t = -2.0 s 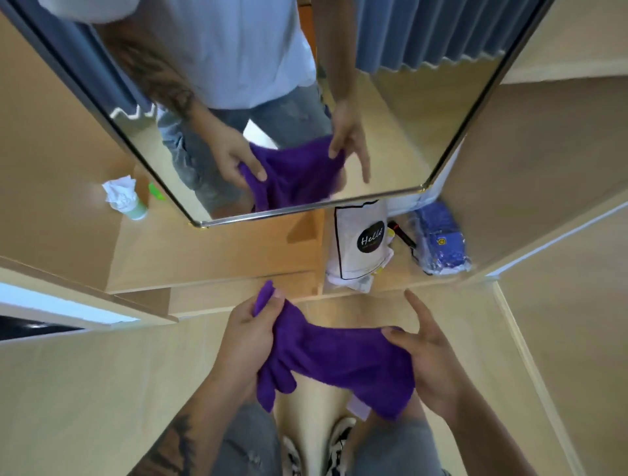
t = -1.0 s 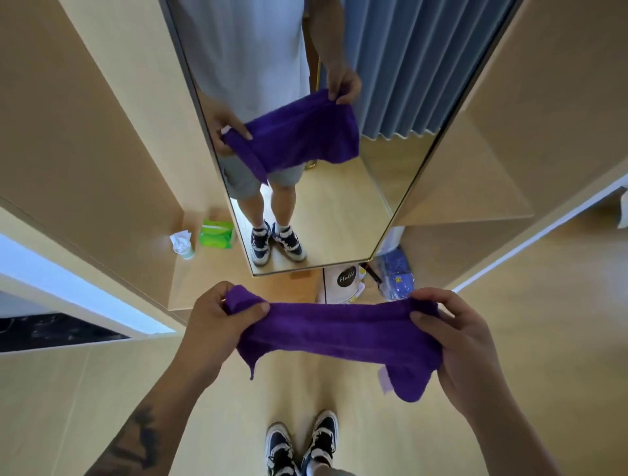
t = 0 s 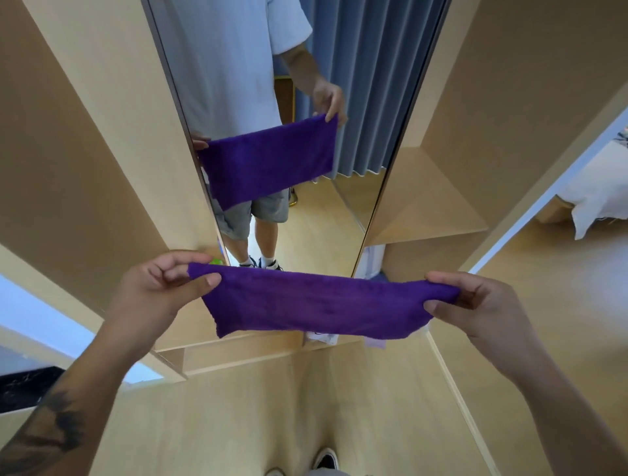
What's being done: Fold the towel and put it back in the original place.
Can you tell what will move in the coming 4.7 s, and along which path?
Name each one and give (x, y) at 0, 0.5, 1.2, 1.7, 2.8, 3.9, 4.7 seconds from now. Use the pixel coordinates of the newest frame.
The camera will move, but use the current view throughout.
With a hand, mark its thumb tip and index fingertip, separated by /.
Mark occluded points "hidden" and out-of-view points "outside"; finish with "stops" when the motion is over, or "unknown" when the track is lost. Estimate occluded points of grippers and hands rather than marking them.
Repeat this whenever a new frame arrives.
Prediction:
purple towel: (319, 306) (312, 314) (320, 358) (304, 329) (257, 300) (268, 377) (174, 361)
left hand: (214, 278)/(213, 261) (198, 285)/(194, 277) (319, 298)/(314, 303) (308, 303)/(309, 292) (157, 266)/(160, 248) (239, 391)/(225, 360) (146, 387)/(144, 370)
right hand: (425, 306)/(426, 277) (431, 315)/(434, 314) (328, 292)/(329, 302) (338, 312)/(339, 296) (313, 258)/(319, 223) (280, 337)/(274, 334) (200, 359)/(192, 343)

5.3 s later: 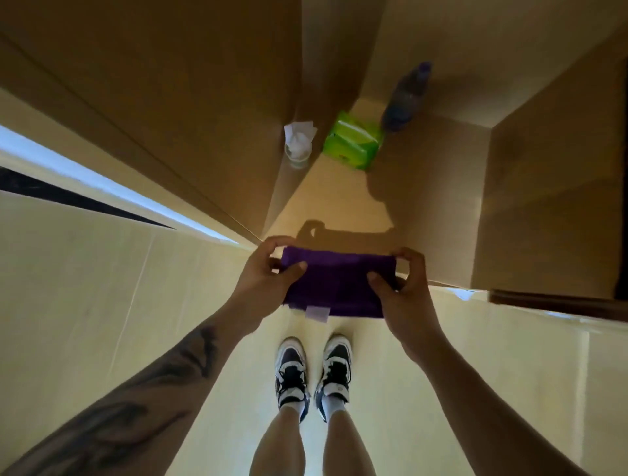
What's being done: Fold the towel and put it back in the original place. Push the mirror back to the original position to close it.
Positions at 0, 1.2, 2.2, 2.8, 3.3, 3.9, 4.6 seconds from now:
purple towel: (339, 283) (330, 227) (335, 233) (335, 233) (335, 233) hidden hidden
left hand: (302, 266)/(298, 243) (311, 231)/(308, 204) (356, 440)/(341, 342) unknown
right hand: (372, 276)/(389, 253) (349, 249)/(356, 222) (391, 427)/(402, 333) unknown

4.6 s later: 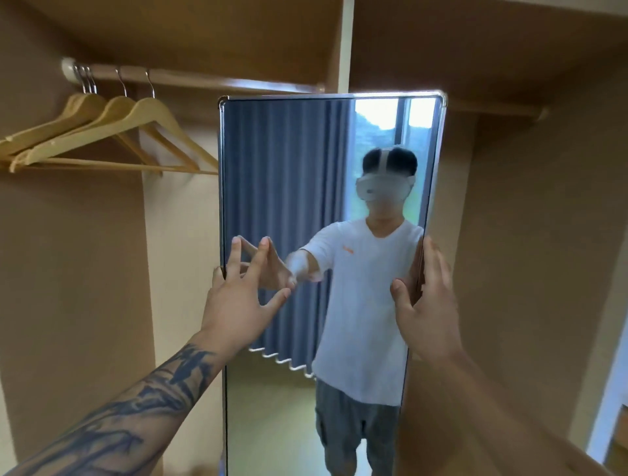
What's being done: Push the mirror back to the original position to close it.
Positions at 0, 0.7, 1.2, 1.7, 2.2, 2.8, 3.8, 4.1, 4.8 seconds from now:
metal-framed full-length mirror: (322, 299) (325, 307) (321, 310) (308, 305) (307, 297) (303, 285) (301, 279) (298, 281) (304, 304)
left hand: (288, 289)/(262, 236) (368, 415)/(331, 308) (355, 423)/(320, 315) (321, 417)/(311, 318) (314, 394)/(316, 315) (315, 360)/(309, 306) (313, 338)/(303, 292) (310, 336)/(300, 291) (286, 368)/(283, 328)
right hand: (397, 281)/(428, 238) (375, 309)/(393, 257) (346, 317)/(359, 268) (302, 321)/(314, 268) (299, 314)/(317, 261) (300, 296)/(314, 249) (298, 309)/(310, 244) (297, 308)/(309, 245) (296, 339)/(308, 295)

